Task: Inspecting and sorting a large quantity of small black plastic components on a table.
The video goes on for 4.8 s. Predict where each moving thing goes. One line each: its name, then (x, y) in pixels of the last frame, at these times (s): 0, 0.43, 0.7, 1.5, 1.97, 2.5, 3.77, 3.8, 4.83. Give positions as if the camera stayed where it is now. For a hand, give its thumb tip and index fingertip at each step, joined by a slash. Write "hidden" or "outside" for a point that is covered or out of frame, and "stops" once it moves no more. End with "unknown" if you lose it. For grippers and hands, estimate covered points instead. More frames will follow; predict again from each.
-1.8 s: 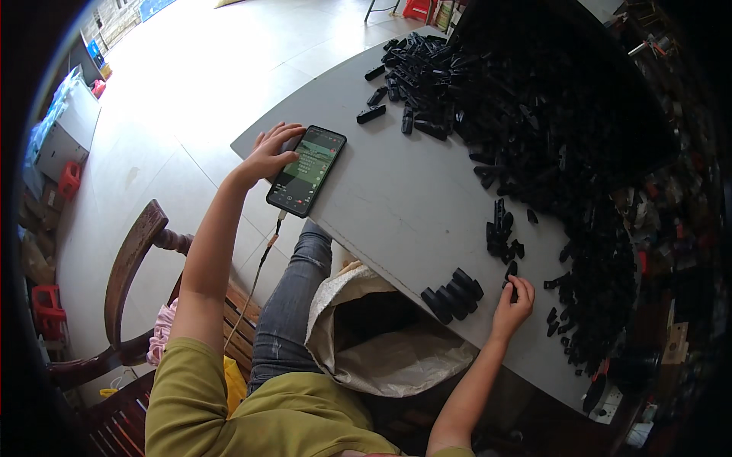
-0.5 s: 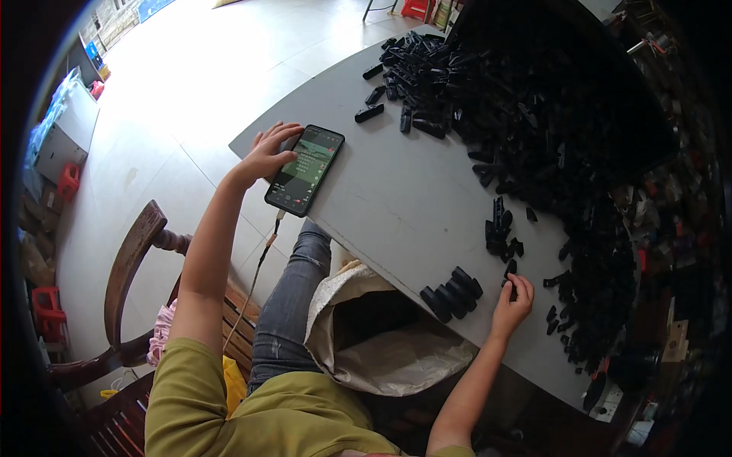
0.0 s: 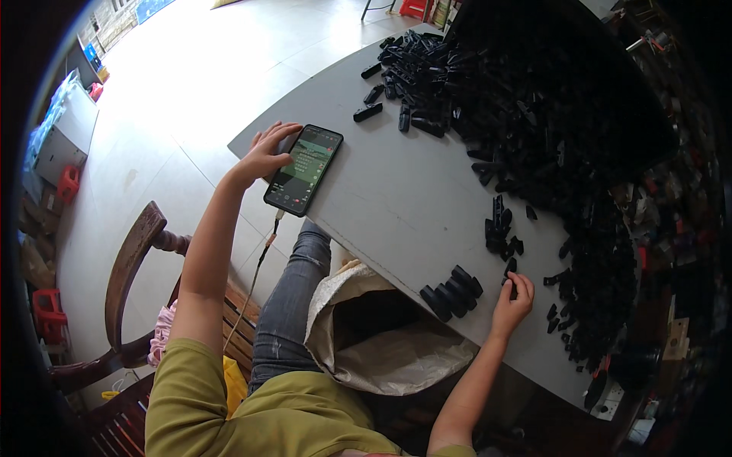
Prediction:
long black plastic shell: (467, 281) (467, 281) (467, 281) (467, 281) (457, 273) (442, 299) stops
long black plastic shell: (461, 294) (461, 294) (461, 294) (461, 294) (448, 295) (429, 304) hidden hidden hidden
small black plastic insert: (514, 290) (508, 289) (506, 289) (502, 289) (469, 281) (471, 289) (462, 294) (462, 294) hidden
long black plastic shell: hidden hidden hidden (443, 223) (441, 208) (453, 247) (444, 280) (444, 280) (448, 288)
long black plastic shell: hidden hidden hidden hidden (465, 213) (462, 220) (462, 220) (462, 220) (467, 267)
small black plastic insert: (511, 266) (511, 266) (511, 266) (511, 266) (511, 266) (511, 266) (511, 266) (511, 266) (480, 286)
left hand: (294, 158)/(300, 129) (316, 125)/(317, 109) (458, 179)/(472, 156) (438, 227)/(470, 208) (437, 217)/(443, 197) (444, 254)/(458, 240) (435, 282)/(447, 270) (434, 280)/(447, 267) (439, 267)/(450, 259)
right hand: (510, 282)/(512, 274) (504, 281)/(507, 274) (503, 282)/(509, 275) (498, 285)/(509, 274) (466, 277)/(470, 264) (470, 297)/(472, 279) (451, 285)/(467, 274) (458, 281)/(477, 272) (466, 289)/(473, 271)

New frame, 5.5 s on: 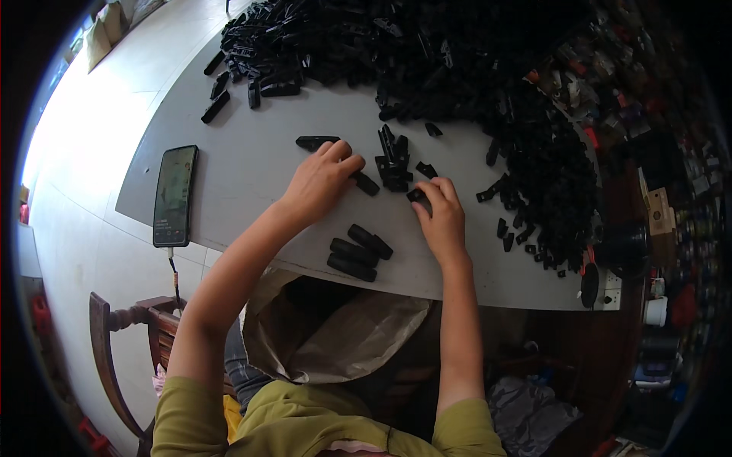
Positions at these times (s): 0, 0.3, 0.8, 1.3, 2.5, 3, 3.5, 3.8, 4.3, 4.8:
long black plastic shell: (361, 179) (371, 205) (370, 209) (370, 209) (370, 209) (385, 215) (385, 218) (388, 215) stops
small black plastic insert: (416, 194) (414, 197) (404, 194) (387, 189) (418, 207) (412, 224) stops
left hand: (348, 177)/(360, 162) (361, 213)/(364, 196) (196, 222)/(202, 190) (322, 214)/(337, 192) (327, 216)/(335, 187) (360, 220)/(365, 206) (367, 224)/(368, 211) stops
right hand: (422, 197)/(421, 182) (426, 192)/(417, 183) (402, 203)/(400, 187) (386, 194)/(391, 178) (413, 211)/(415, 194) (401, 225)/(400, 205) (392, 228)/(386, 205) (391, 224)/(387, 200) (394, 220)/(393, 201) (394, 220)/(395, 202)

